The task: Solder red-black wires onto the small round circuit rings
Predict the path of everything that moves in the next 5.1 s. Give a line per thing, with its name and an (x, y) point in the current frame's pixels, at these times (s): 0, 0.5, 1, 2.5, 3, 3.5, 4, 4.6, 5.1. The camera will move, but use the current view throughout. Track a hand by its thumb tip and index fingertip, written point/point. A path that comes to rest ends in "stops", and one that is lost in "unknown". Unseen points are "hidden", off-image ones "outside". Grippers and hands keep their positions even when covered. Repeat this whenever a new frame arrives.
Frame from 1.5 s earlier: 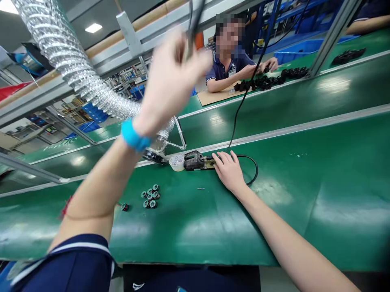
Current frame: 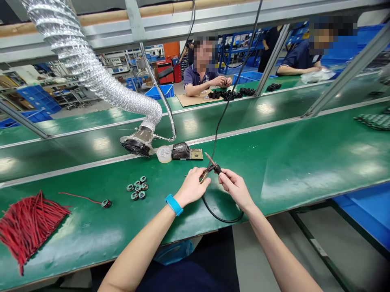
black-handled soldering iron: (216, 168) (214, 166) (212, 165) (206, 164) (207, 160) (205, 162) (204, 164) (202, 166) (201, 167)
needle-nose pliers: (205, 173) (203, 172) (200, 171) (167, 185) (167, 185) (167, 185) (170, 183) (182, 167) (168, 159)
soldering iron retaining sleeve: (210, 159) (207, 159) (204, 160) (197, 155) (200, 151) (195, 155) (193, 156) (190, 157) (173, 152)
worn metal soldering tip: (207, 154) (202, 155) (198, 157) (193, 150) (197, 147) (190, 150) (189, 153) (187, 155) (186, 157)
left hand: (209, 179)/(210, 174) (206, 177)/(209, 179) (205, 176)/(208, 178) (205, 157)/(201, 159) (192, 162)/(199, 158) (183, 162)/(190, 157) (176, 188)/(170, 177) (184, 172)/(183, 171) (170, 164)/(171, 164)
right hand: (219, 173)/(216, 174) (217, 170)/(215, 169) (216, 164)/(216, 168) (206, 167)/(203, 164) (208, 165)/(206, 162) (206, 166)/(204, 162) (204, 167)/(203, 163) (202, 169)/(202, 165) (200, 170)/(201, 166)

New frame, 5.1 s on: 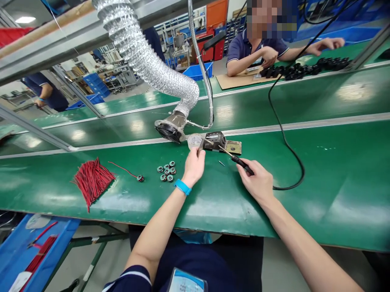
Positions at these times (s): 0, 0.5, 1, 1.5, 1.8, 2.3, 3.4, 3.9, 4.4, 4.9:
black-handled soldering iron: (238, 161) (237, 162) (237, 160) (236, 160) (236, 160) (259, 153) (263, 151) stops
needle-nose pliers: (200, 147) (195, 157) (213, 156) (213, 155) (209, 148) (223, 151) hidden hidden hidden hidden
soldering iron retaining sleeve: (207, 140) (201, 153) stops
left hand: (202, 152)/(203, 153) (195, 161)/(191, 159) (214, 161)/(215, 163) (214, 159)/(215, 162) (209, 153)/(210, 155) (218, 156)/(216, 155) (233, 149)/(230, 148) (234, 147)/(230, 147) (234, 148)/(229, 148) (231, 150)/(228, 149)
right hand: (237, 165)/(238, 160) (238, 165)/(237, 160) (238, 165)/(237, 161) (239, 166)/(236, 162) (239, 166)/(236, 162) (256, 159)/(255, 155) (263, 156)/(261, 152) stops

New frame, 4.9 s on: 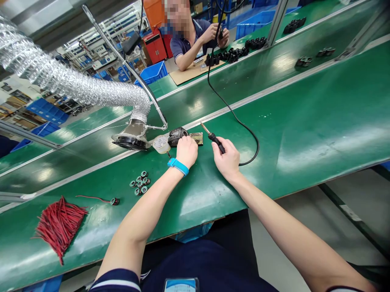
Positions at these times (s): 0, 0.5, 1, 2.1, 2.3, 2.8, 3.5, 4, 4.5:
black-handled soldering iron: (213, 138) (213, 138) (213, 138) (213, 139) (211, 138) (209, 140) (217, 141) (223, 140) (218, 143)
needle-nose pliers: hidden hidden hidden hidden hidden (181, 148) (181, 166) (183, 159) (184, 151)
left hand: (192, 144)/(191, 144) (190, 143)/(190, 141) (190, 146)/(189, 144) (192, 145)/(189, 144) (191, 146)/(188, 144) (180, 153)/(179, 149) (177, 170)/(178, 167) (185, 164)/(183, 161) (183, 157)/(185, 153)
right hand: (214, 143)/(213, 139) (214, 142)/(213, 139) (213, 143)/(213, 139) (212, 143)/(212, 140) (212, 143)/(212, 140) (211, 146)/(210, 142) (216, 146)/(218, 143) (219, 145)/(222, 144) (215, 147)/(218, 145)

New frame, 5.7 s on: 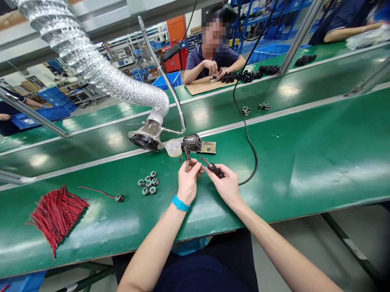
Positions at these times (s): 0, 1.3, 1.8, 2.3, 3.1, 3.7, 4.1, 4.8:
black-handled soldering iron: (213, 169) (224, 162) (212, 165) (209, 167) (209, 167) (202, 171) (205, 166) (205, 168)
needle-nose pliers: (188, 161) (200, 175) (177, 158) (179, 161) (178, 165) (175, 174) (170, 167) (168, 161)
slim metal soldering tip: (202, 165) (213, 167) (187, 148) (190, 152) (190, 154) (185, 164) (189, 156) (188, 158)
left hand: (203, 164)/(197, 162) (207, 178)/(207, 177) (183, 159)/(184, 165) (185, 160)/(185, 167) (184, 165)/(185, 174) (179, 175)/(181, 182) (172, 172)/(170, 172) (171, 161)/(173, 168)
right hand: (207, 168)/(208, 170) (214, 166)/(215, 171) (206, 168)/(209, 174) (206, 170)/(206, 173) (209, 169)/(209, 170) (200, 173)/(203, 172) (203, 169)/(207, 170) (203, 171)/(207, 169)

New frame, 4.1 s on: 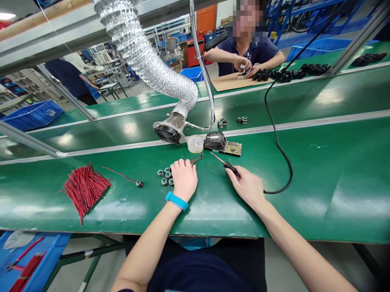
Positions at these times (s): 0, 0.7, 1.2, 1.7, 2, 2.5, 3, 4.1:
black-handled soldering iron: (229, 166) (229, 167) (228, 167) (230, 168) (229, 167) (238, 166) (243, 164) (241, 167)
needle-nose pliers: (194, 161) (193, 154) (203, 160) (211, 166) (210, 166) (200, 175) stops
soldering iron retaining sleeve: (202, 156) (198, 149) (209, 153) (217, 161) (218, 160) (227, 156) (237, 155) (233, 159)
slim metal soldering tip: (213, 153) (212, 155) (206, 151) (212, 157) (213, 155) (221, 150) (234, 150) (228, 152)
left hand: (194, 166)/(190, 166) (194, 155)/(195, 163) (203, 160)/(203, 168) (213, 169)/(214, 175) (210, 169)/(211, 170) (235, 164)/(226, 160) (243, 163)/(245, 163) (241, 163)/(241, 164)
right hand: (228, 169)/(229, 170) (228, 170)/(230, 170) (228, 171)/(229, 170) (230, 171)/(231, 165) (230, 170)/(231, 165) (236, 169)/(234, 167) (243, 170)/(236, 170) (242, 171)/(235, 170)

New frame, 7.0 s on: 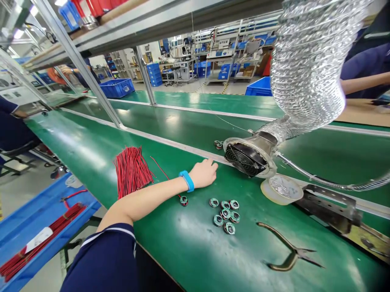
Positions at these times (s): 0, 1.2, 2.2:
left hand: (217, 173)/(215, 170) (205, 163)/(201, 166) outside

